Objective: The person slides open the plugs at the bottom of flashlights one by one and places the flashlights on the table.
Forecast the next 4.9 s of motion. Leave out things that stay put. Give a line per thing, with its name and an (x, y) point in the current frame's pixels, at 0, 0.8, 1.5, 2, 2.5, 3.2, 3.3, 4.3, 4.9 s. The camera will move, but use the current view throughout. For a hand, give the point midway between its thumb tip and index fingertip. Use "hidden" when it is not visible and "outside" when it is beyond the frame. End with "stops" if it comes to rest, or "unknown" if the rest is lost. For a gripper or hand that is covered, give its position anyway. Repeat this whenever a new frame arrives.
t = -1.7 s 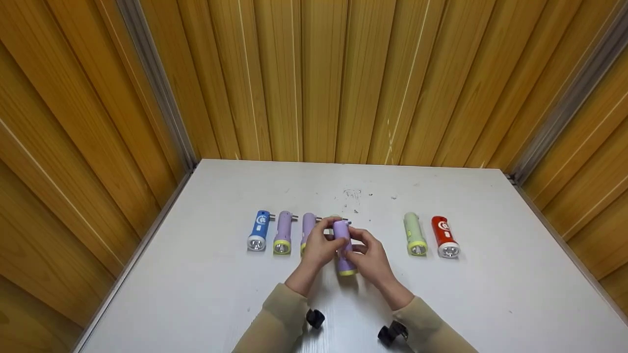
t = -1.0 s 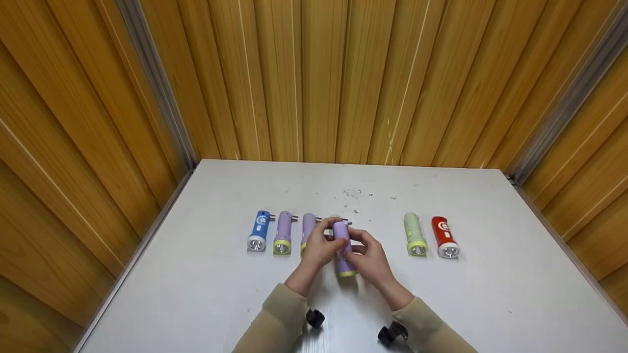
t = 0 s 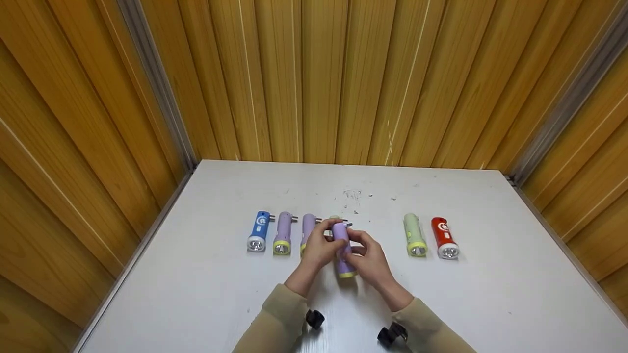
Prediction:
purple flashlight with yellow rim: (343, 250) (343, 250) (343, 251) (344, 248) (347, 245) (345, 241) (346, 242) (342, 236) (357, 232)
left hand: (349, 235) (349, 236) (350, 235) (350, 233) (351, 231) (348, 228) (348, 228) (344, 223) (359, 219)
right hand: (350, 246) (349, 246) (349, 246) (350, 243) (355, 240) (354, 238) (353, 238) (351, 240) (368, 235)

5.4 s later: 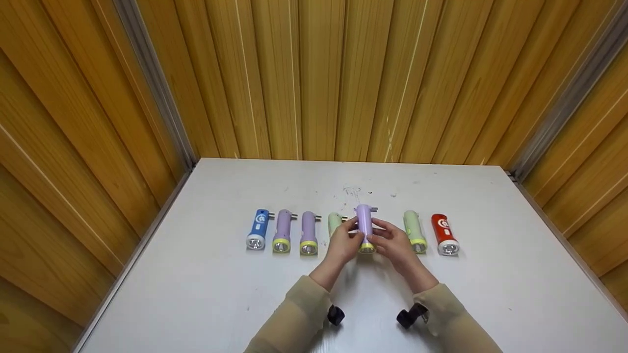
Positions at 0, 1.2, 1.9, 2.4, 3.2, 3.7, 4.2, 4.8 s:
left hand: (366, 228) (373, 241) (372, 241) (373, 243) (373, 242) (377, 230) (393, 225) (411, 234)
right hand: (375, 231) (375, 236) (374, 237) (373, 236) (375, 236) (384, 231) (403, 220) (423, 219)

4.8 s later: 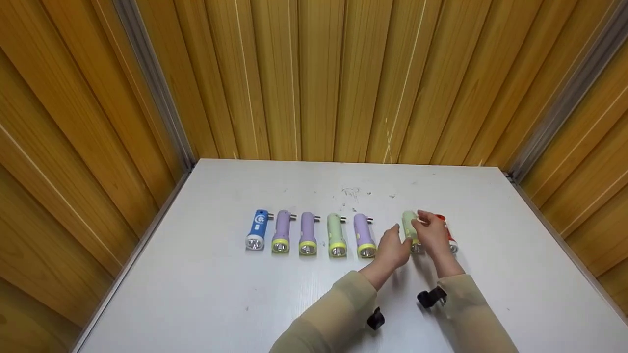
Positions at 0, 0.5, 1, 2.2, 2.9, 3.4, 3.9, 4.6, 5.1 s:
light green flashlight with yellow rim: (412, 231) (411, 232) (406, 234) (396, 227) (380, 224) (369, 228) (364, 231) stops
left hand: (409, 235) (407, 239) (411, 241) (400, 230) (383, 229) (372, 233) (369, 237) (369, 242) (369, 242)
right hand: (421, 219) (423, 224) (415, 231) (405, 224) (388, 221) (378, 223) (373, 226) stops

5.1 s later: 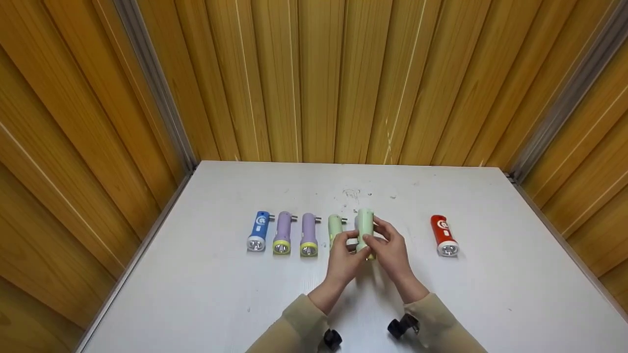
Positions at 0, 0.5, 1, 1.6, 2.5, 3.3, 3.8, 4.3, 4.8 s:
light green flashlight with yellow rim: (365, 234) (365, 235) (360, 237) (352, 245) (350, 247) stops
left hand: (370, 243) (368, 242) (357, 235) (351, 227) (352, 231) stops
right hand: (372, 228) (372, 229) (367, 232) (359, 239) (356, 241) stops

